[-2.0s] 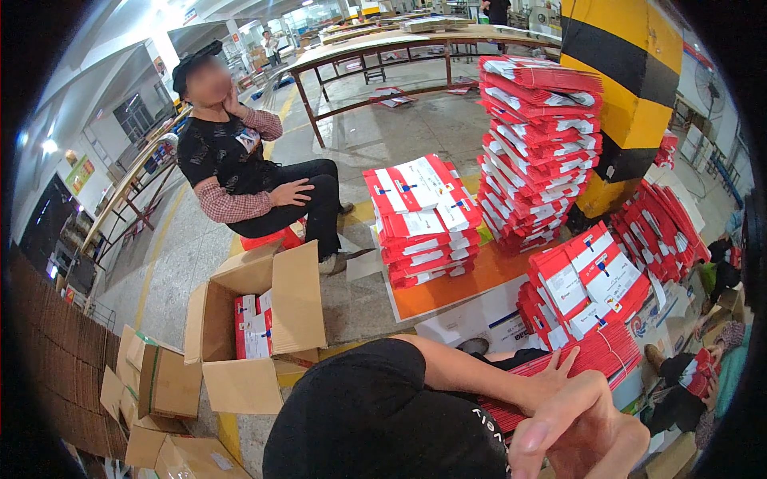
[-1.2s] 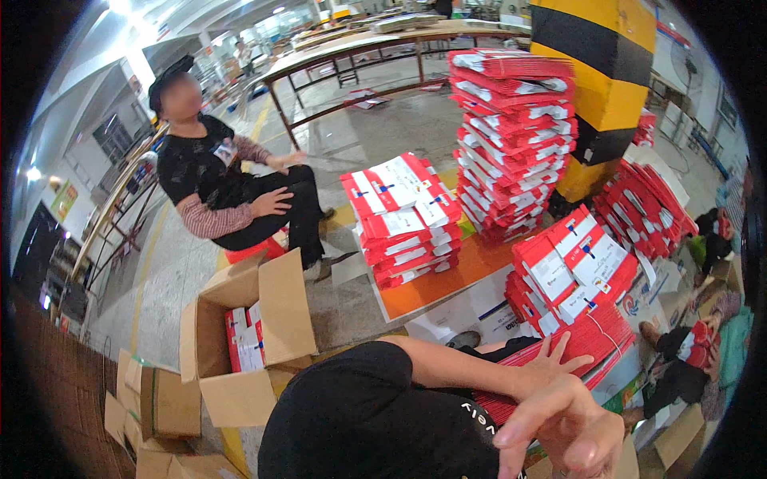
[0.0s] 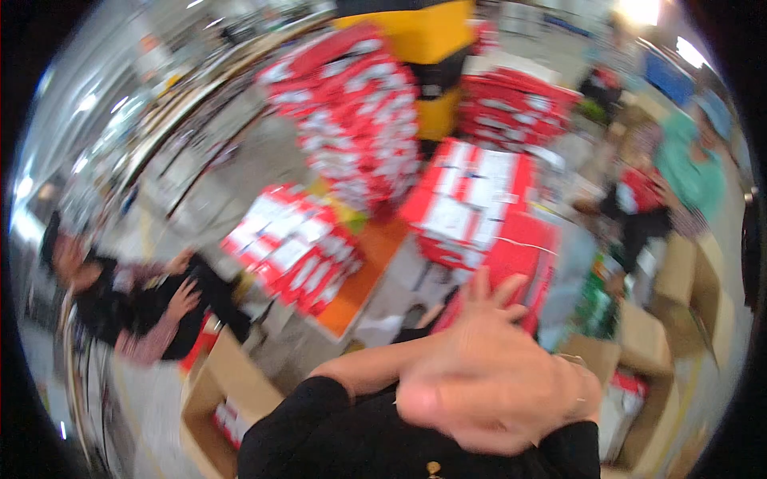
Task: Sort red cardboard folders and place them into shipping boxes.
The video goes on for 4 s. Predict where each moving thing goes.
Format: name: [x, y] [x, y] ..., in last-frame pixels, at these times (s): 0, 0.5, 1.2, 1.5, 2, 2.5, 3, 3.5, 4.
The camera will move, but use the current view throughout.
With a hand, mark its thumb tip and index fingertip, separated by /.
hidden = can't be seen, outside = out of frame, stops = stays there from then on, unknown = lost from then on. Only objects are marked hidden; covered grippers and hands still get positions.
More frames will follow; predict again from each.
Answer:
banded bundle of red and white folders: [501, 273] [498, 287] [496, 284] [498, 284] [493, 288] [496, 295] [466, 303] [480, 294] [505, 287]
banded bundle of red and white folders: [530, 285] [533, 312] [537, 315] [531, 318] [530, 319] [528, 314] [531, 327] [555, 334] [682, 312]
left hand: [517, 332]/[535, 315] [509, 335]/[521, 321] [506, 326]/[512, 318] [520, 342]/[511, 322] [511, 334]/[515, 315] [509, 330]/[526, 285] [479, 292]/[458, 254] [475, 287]/[463, 262] [462, 257]/[469, 247]
right hand: [460, 400]/[418, 381] [548, 309]/[582, 280] [538, 308]/[568, 275] [540, 311]/[559, 282] [539, 311]/[552, 283] [544, 323]/[561, 280] [555, 334]/[521, 310] [578, 330]/[578, 323] [687, 338]/[675, 320]

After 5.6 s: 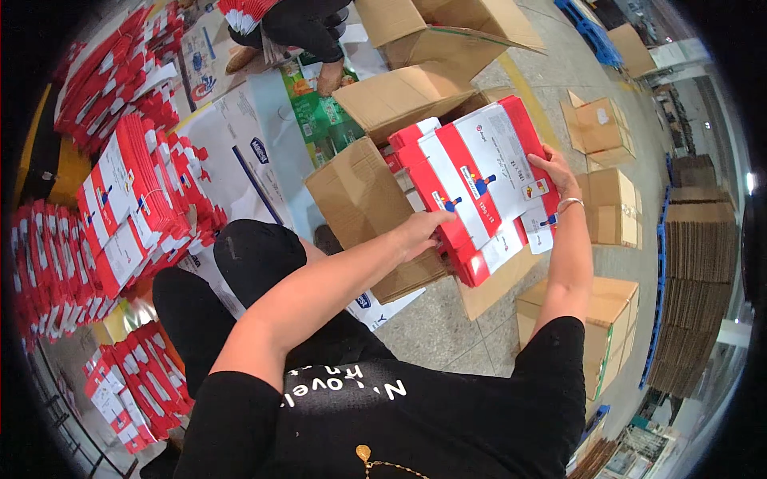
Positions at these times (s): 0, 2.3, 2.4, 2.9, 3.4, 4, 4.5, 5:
banded bundle of red and white folders: [477, 177] [437, 174] stops
banded bundle of red and white folders: [126, 201] [126, 201] [126, 201] [167, 165] [185, 84] [304, 57] [269, 219] [261, 218]
banded bundle of red and white folders: hidden hidden hidden [155, 238] [153, 207] [45, 269] [194, 269] [190, 278]
right hand: [527, 153]/[524, 145] [156, 183]/[164, 157] [165, 155]/[180, 132] [157, 163]/[175, 150] [164, 113]/[170, 89] [228, 72]/[189, 58] [224, 321]/[217, 325] [242, 277]/[202, 291]

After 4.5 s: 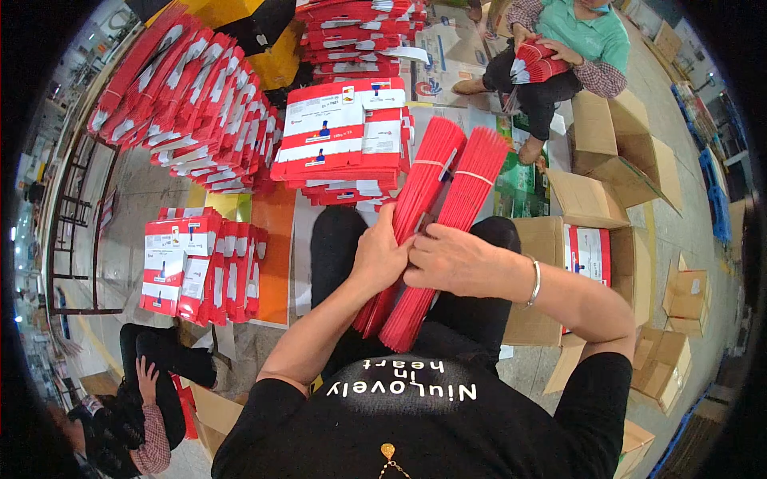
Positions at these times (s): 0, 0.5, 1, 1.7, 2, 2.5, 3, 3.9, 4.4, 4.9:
banded bundle of red and white folders: [453, 228] [443, 218] [485, 240] [509, 240] [510, 230] [498, 228] [492, 224] [480, 224] [477, 224] [473, 223]
banded bundle of red and white folders: [410, 222] [399, 225] [404, 223] [470, 227] [457, 221] [449, 222] [441, 219] [427, 217] [422, 220] [420, 217]
left hand: [415, 234]/[397, 204] [414, 221]/[383, 195] [408, 215]/[390, 186] [450, 239]/[449, 202] [444, 242]/[423, 227] [432, 252]/[423, 233] [423, 257]/[421, 241] [405, 247]/[406, 227] [425, 259]/[409, 238] [421, 257]/[412, 238]
right hand: [429, 276]/[427, 275] [458, 255]/[425, 242] [427, 225]/[441, 175] [467, 234]/[506, 189] [465, 232]/[506, 185] [452, 237]/[490, 187] [443, 244]/[468, 197] [442, 235]/[456, 192] [444, 233]/[452, 195] [438, 235]/[448, 197]

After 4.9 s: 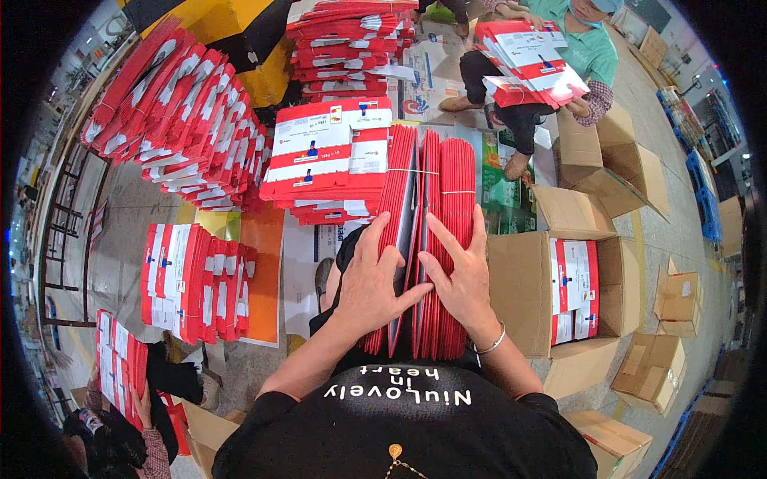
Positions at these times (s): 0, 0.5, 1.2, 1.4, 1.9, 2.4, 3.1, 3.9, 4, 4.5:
banded bundle of red and white folders: [455, 248] [453, 248] [450, 248] [448, 248] [445, 247] [437, 246] [436, 248] [427, 251] stops
banded bundle of red and white folders: [405, 239] [402, 242] [397, 240] [395, 240] [389, 241] [376, 242] [366, 242] [360, 245] stops
left hand: [406, 279]/[398, 261] [410, 281]/[399, 262] [421, 288]/[399, 267] [414, 284]/[399, 265] [418, 288]/[393, 265] [411, 278]/[384, 261] [416, 284]/[392, 262] [393, 284]/[393, 254] stops
right hand: [424, 257]/[432, 219] [425, 254]/[432, 219] [432, 250]/[430, 221] [431, 250]/[428, 221] [422, 249]/[425, 219] [423, 238]/[447, 190] [429, 238]/[448, 195] [434, 239]/[446, 200] [432, 239]/[445, 200] [432, 234]/[446, 193]

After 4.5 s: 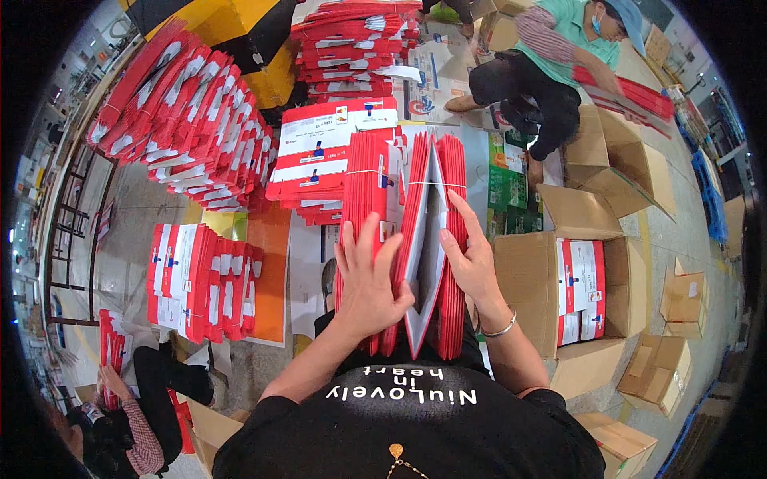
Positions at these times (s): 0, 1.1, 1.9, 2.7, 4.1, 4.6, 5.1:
banded bundle of red and white folders: [434, 245] [418, 245] [416, 245] [404, 237] [548, 186] [509, 221] [425, 237]
banded bundle of red and white folders: [364, 239] [362, 239] [360, 238] [365, 243] [325, 218] [422, 277] [386, 320]
left hand: [403, 284]/[398, 262] [411, 281]/[407, 262] [407, 281]/[401, 264] [424, 282]/[406, 260] [281, 240]/[276, 216] [391, 246]/[384, 240] [360, 252]/[367, 244]
right hand: [439, 233]/[454, 193] [430, 239]/[432, 198] [428, 240]/[444, 193] [419, 256]/[424, 204] [589, 199]/[584, 191] [526, 228]/[509, 224] [485, 241]/[484, 245]

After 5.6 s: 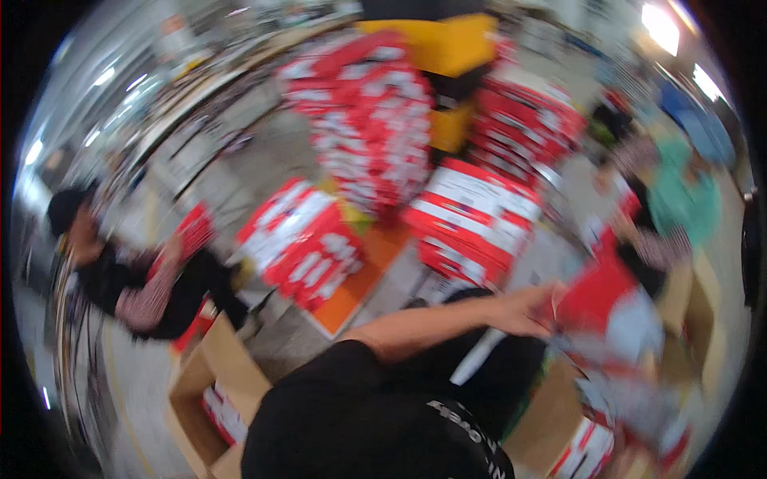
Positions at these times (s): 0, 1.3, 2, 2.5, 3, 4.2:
banded bundle of red and white folders: [614, 347] [496, 314] [629, 391] [602, 375] [598, 375] hidden
banded bundle of red and white folders: [605, 323] [514, 350] [617, 426] [592, 413] [597, 407] [597, 407]
banded bundle of red and white folders: [473, 210] [473, 210] [473, 210] [473, 210] [473, 210] [447, 207]
left hand: [537, 338]/[554, 307] [496, 303]/[521, 285] [477, 305]/[489, 295] [468, 301]/[477, 293] [460, 298]/[467, 293] [416, 219]/[421, 226]
right hand: [612, 408]/[622, 395] [558, 318]/[557, 310] [606, 467]/[607, 462] [583, 441]/[578, 438] [578, 424]/[607, 433] [493, 242]/[492, 240]

